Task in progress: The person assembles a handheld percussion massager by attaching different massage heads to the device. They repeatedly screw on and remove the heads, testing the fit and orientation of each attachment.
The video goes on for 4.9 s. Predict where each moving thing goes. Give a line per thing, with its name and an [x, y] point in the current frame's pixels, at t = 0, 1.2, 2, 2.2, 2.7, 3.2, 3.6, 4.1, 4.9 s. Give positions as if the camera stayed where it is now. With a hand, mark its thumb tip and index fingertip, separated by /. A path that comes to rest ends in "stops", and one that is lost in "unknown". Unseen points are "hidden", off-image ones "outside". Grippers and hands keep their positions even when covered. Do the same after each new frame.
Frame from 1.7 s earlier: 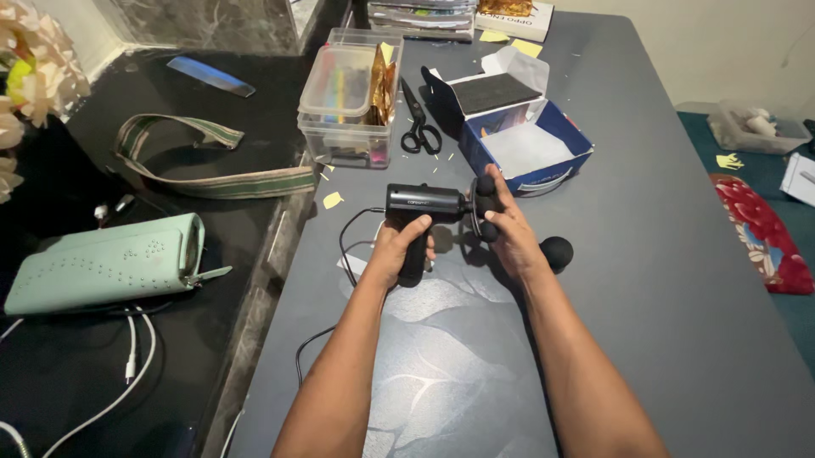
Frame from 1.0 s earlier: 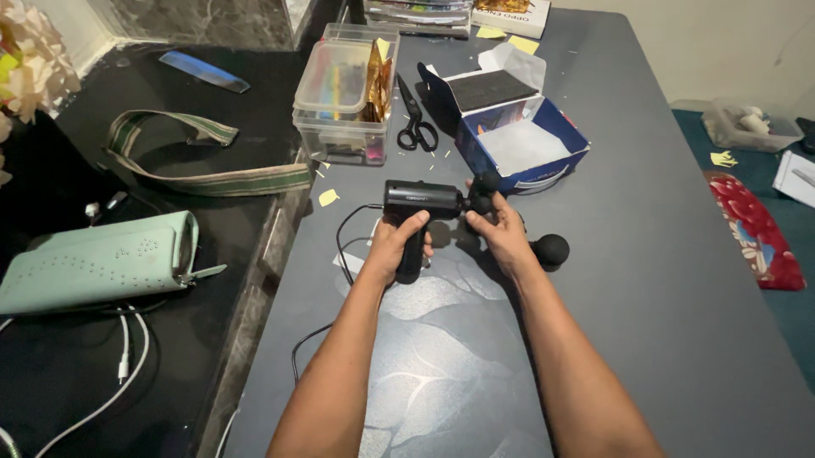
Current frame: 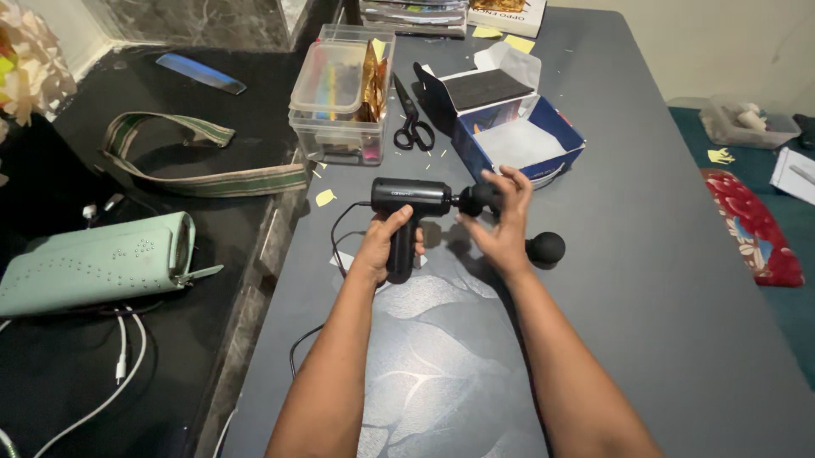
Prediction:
black corded massage gun: [415, 206] [417, 204] [430, 194] [432, 192] [454, 189] [441, 199] [440, 207] [438, 205] [431, 219]
left hand: [407, 210]/[414, 215] [409, 209]/[417, 218] [451, 215]/[400, 174] [448, 220]/[397, 177] [439, 216]/[438, 186] [383, 195]/[401, 198] [393, 205]/[396, 182] [397, 216]/[368, 178] [372, 193]/[398, 208]
right hand: [462, 220]/[488, 179] [459, 221]/[490, 177] [456, 214]/[440, 209] [459, 214]/[435, 214] [465, 205]/[453, 194] [465, 214]/[439, 222] [463, 218]/[433, 228] [463, 204]/[435, 226] [438, 249]/[438, 202]

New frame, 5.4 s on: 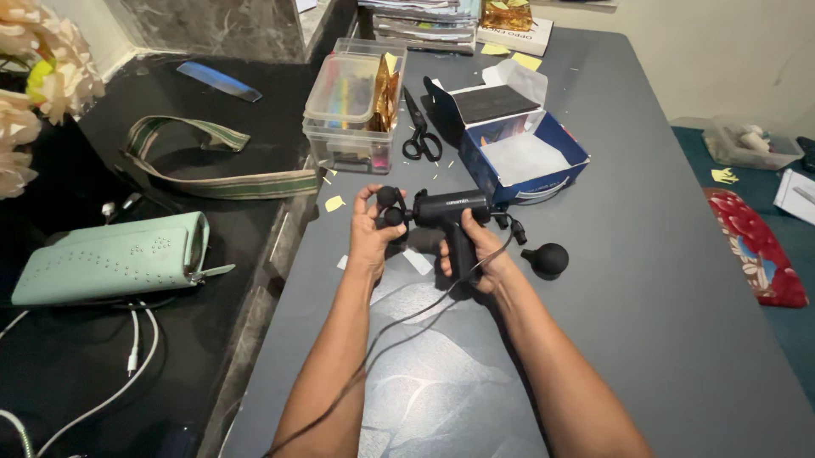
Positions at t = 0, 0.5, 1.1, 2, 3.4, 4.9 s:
black corded massage gun: [447, 216] [428, 237] [440, 219] [422, 223] [432, 223] [437, 222]
left hand: [405, 231]/[380, 187] [364, 197]/[405, 206] [379, 229]/[374, 180] [365, 212]/[386, 190] [405, 223]/[393, 177] [406, 223]/[397, 180]
right hand: [469, 213]/[447, 238] [434, 265]/[436, 215] [459, 213]/[434, 233] [417, 249]/[421, 238] [475, 220]/[443, 190] [468, 223]/[447, 193]

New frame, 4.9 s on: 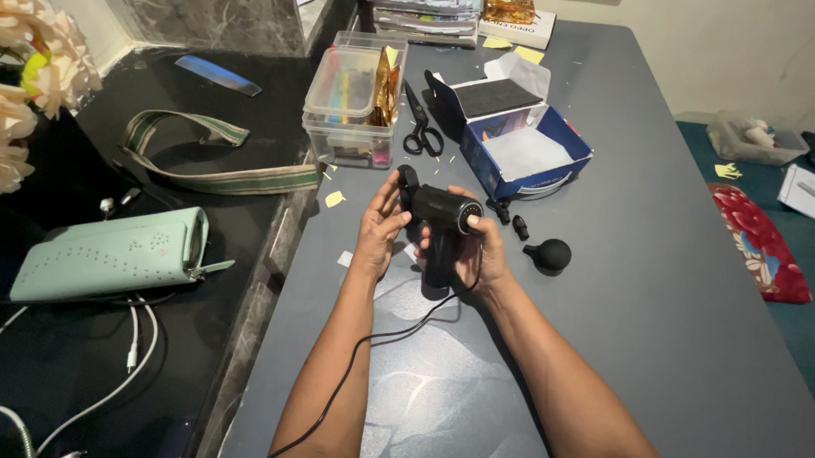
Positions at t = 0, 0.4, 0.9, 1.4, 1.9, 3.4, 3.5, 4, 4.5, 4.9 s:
black corded massage gun: [439, 216] [441, 216] [440, 215] [448, 213] [467, 206] [424, 220] [428, 221] [441, 213] [446, 211] [436, 214]
left hand: [407, 218]/[398, 174] [408, 218]/[399, 173] [402, 213]/[390, 171] [403, 207]/[399, 180] [375, 210]/[400, 187] [357, 205]/[378, 197] [368, 206]/[378, 197] [377, 196]/[395, 196] [396, 225]/[381, 174] [353, 191]/[389, 180]
right hand: [471, 217]/[450, 187] [476, 215]/[451, 187] [488, 206]/[448, 179] [462, 218]/[436, 218] [491, 212]/[462, 214] [445, 216]/[422, 227] [462, 212]/[419, 233] [461, 223]/[440, 223] [480, 202]/[438, 226] [440, 236]/[438, 218]

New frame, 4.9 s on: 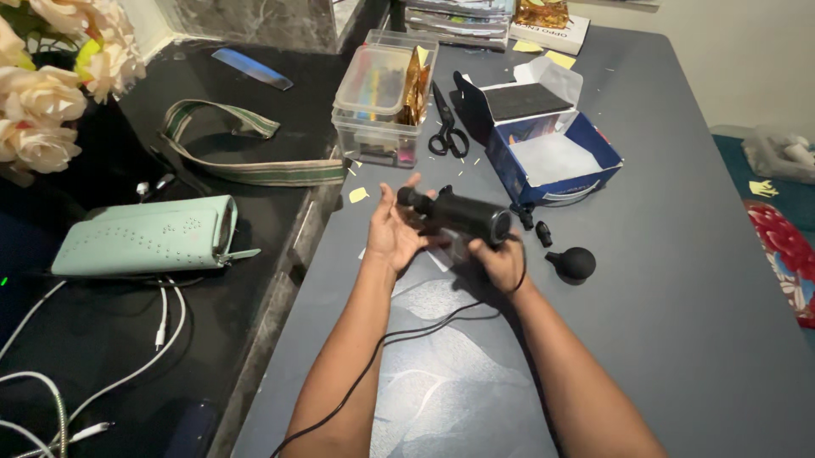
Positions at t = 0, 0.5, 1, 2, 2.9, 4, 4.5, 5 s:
black corded massage gun: [462, 218] [455, 216] [471, 214] [458, 242] [422, 311] [395, 263] [388, 251] [396, 251]
left hand: [382, 191]/[417, 182] [396, 221]/[405, 180] [384, 209]/[384, 190] [432, 229]/[425, 217] [433, 236]/[428, 225] [435, 275]/[431, 230] [431, 261]/[425, 245] [437, 263]/[432, 232]
right hand: [465, 239]/[464, 222] [472, 223]/[451, 228] [499, 210]/[469, 229] [465, 276]/[478, 263] [411, 345]/[434, 293] [405, 309]/[411, 246] [392, 298]/[405, 239] [393, 289]/[420, 241]

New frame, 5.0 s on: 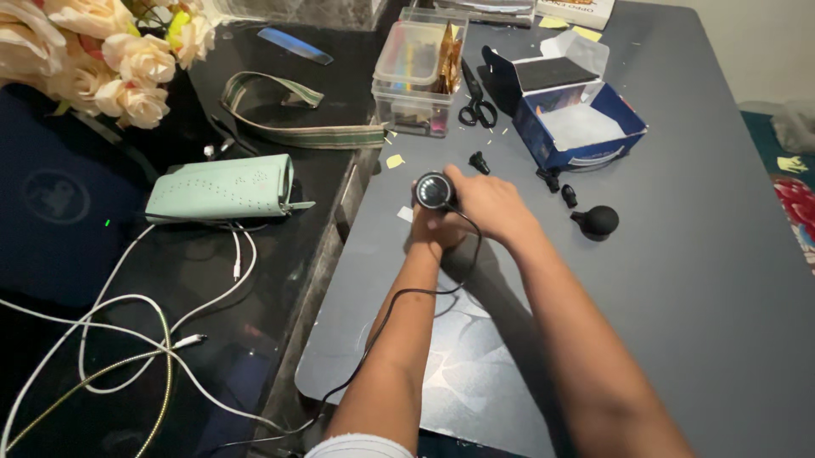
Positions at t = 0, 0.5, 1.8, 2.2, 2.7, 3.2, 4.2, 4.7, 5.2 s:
black corded massage gun: [436, 193] [454, 181] [416, 249] [430, 215] [436, 188] [462, 217] [437, 219] [459, 203] [519, 174]
right hand: [433, 227]/[457, 186] [448, 213]/[468, 174] [434, 276]/[440, 229] [438, 242]/[447, 189] [444, 198]/[459, 174] [463, 253]/[470, 215] [430, 257]/[448, 198] [456, 224]/[473, 185] [496, 196]/[540, 160]

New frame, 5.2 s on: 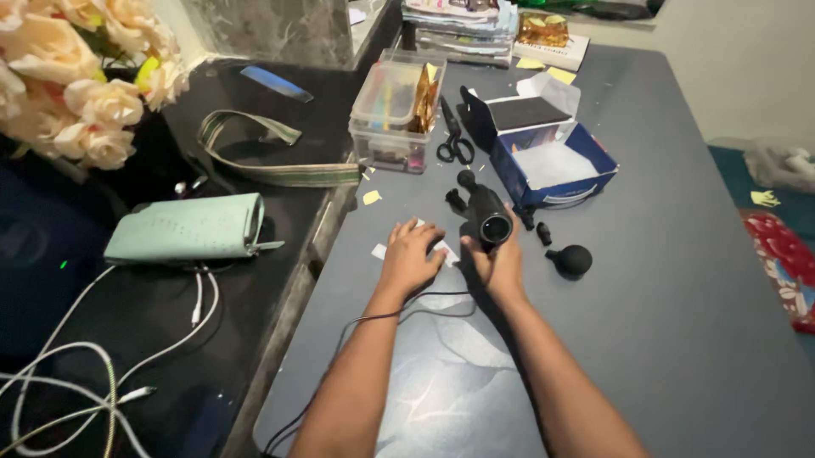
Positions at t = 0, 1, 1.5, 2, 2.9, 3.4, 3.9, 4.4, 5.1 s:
black corded massage gun: [486, 216] [458, 228] [482, 232] [467, 220] [435, 209] [483, 208] [517, 238] [496, 229] [489, 241]
left hand: [445, 253]/[442, 231] [462, 255]/[458, 234] [475, 260]/[472, 224] [468, 245]/[462, 224] [440, 214]/[435, 221] [497, 233]/[479, 197] [500, 245]/[510, 197] [496, 261]/[491, 225] [497, 275]/[482, 249]
right hand: [464, 237]/[506, 203] [454, 245]/[456, 211] [455, 230]/[459, 197] [482, 221]/[501, 188] [464, 241]/[483, 207] [478, 231]/[490, 198] [471, 234]/[474, 199] [470, 243]/[476, 206] [468, 230]/[482, 201]

